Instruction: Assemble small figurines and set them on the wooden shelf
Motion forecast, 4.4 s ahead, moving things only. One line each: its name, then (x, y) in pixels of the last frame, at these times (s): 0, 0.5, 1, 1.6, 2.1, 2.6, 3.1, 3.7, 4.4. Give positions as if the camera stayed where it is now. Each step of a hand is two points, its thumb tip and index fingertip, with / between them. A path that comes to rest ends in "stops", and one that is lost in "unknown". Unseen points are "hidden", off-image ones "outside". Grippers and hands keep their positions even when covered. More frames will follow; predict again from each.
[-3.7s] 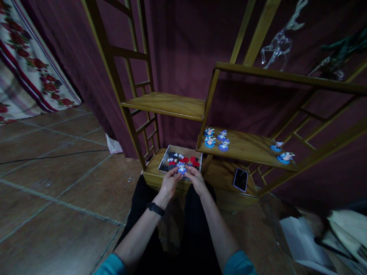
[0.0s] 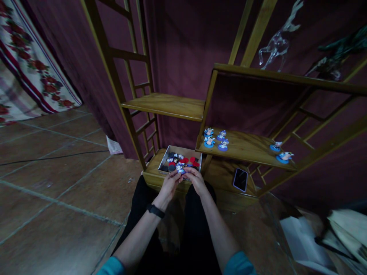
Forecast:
purple and white duck figurine with round base: (181, 170) (181, 171) (182, 172) (185, 171) (188, 170) (191, 173) (192, 175) (197, 177) (182, 181)
left hand: (182, 174)/(181, 172) (185, 175)/(180, 170) (185, 177)/(181, 170) (185, 178)/(185, 167) (186, 180)/(187, 168) (185, 182)/(191, 171) (189, 182)/(194, 172) (200, 185)/(197, 174) (178, 187)/(179, 181)
right hand: (187, 173)/(185, 170) (187, 173)/(185, 170) (186, 173)/(184, 171) (187, 173)/(185, 172) (189, 175)/(187, 171) (191, 178)/(191, 171) (195, 179)/(194, 173) (201, 180)/(200, 176) (187, 187)/(186, 181)

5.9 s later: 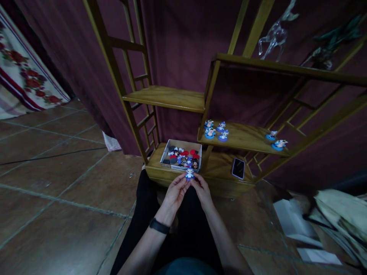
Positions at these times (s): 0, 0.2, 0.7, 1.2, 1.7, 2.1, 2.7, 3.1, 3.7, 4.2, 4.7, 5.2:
left hand: (187, 180)/(186, 174) (188, 180)/(188, 173) (190, 180)/(191, 176) (192, 180)/(192, 174) (193, 180)/(192, 172) (194, 180)/(193, 173) (192, 179)/(191, 176) stops
right hand: (193, 180)/(192, 174) (195, 180)/(194, 174) (196, 181)/(198, 173) (199, 180)/(197, 173) (198, 180)/(198, 174) (201, 179)/(199, 175) (201, 179)/(198, 175) (201, 179)/(198, 176) (200, 179)/(197, 176) (200, 180)/(196, 177) (197, 182)/(196, 178) (202, 180)/(198, 177)

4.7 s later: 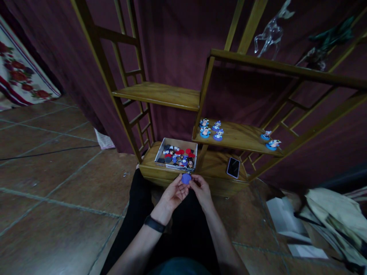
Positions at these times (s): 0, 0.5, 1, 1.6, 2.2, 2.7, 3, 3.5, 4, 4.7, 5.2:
purple and white duck figurine with round base: (186, 178) (189, 175) (192, 176) (197, 174) (228, 152) (231, 126) stops
left hand: (183, 177)/(186, 179) (185, 178)/(185, 178) (191, 183)/(189, 176) (199, 182)/(195, 174) (201, 181)/(199, 175) (197, 182)/(196, 179) (196, 181)/(195, 179) (195, 182)/(194, 179) (192, 182)/(192, 180) (192, 182)/(192, 181) (190, 183)/(190, 182)
right hand: (191, 182)/(190, 177) (195, 180)/(192, 177) (197, 178)/(194, 175) (199, 176)/(198, 171) (229, 153)/(229, 149) (230, 125)/(232, 124) (229, 129)/(230, 126) (228, 130)/(229, 127) (226, 131)/(228, 126) stops

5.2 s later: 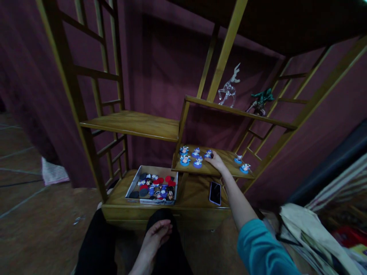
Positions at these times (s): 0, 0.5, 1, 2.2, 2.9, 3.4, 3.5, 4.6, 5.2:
round purple figurine base: hidden hidden hidden (164, 182) (142, 208) (143, 209) (143, 210) (146, 212) (145, 217)
purple and white duck figure piece: hidden hidden hidden hidden (156, 191) (161, 193) (161, 193) (156, 196) (149, 207)
left hand: (169, 226)/(170, 223) (166, 228)/(167, 225) (160, 229)/(161, 225) (145, 226)/(145, 223) (141, 212)/(141, 208) (141, 213)/(141, 210) (141, 214)/(141, 210) (144, 216)/(145, 211) (144, 217)/(145, 215)
right hand: (206, 159)/(208, 151) (203, 185)/(200, 180) (167, 196)/(162, 194) (166, 183)/(166, 183) (150, 210)/(143, 206) (163, 191)/(162, 185) (162, 192)/(161, 186) (156, 199)/(157, 193) (150, 209)/(152, 199)

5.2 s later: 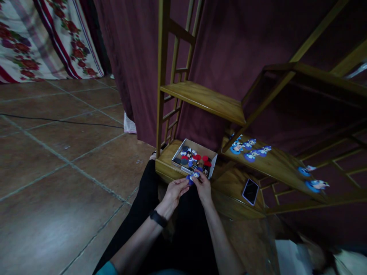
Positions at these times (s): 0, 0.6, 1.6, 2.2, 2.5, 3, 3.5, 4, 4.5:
round purple figurine base: (189, 181) (191, 183) (192, 183) (191, 180) (190, 183) (190, 184) (191, 186) (193, 183) (194, 190)
purple and white duck figure piece: (195, 176) (195, 177) (196, 179) (196, 177) (194, 178) (193, 180) (193, 183) (193, 180) (195, 186)
right hand: (194, 177)/(195, 169) (194, 180)/(195, 172) (194, 181)/(195, 173) (194, 179)/(196, 171) (193, 181)/(194, 172) (193, 183)/(193, 175) (194, 186)/(193, 178) (199, 186)/(198, 178) (200, 187)/(198, 183)

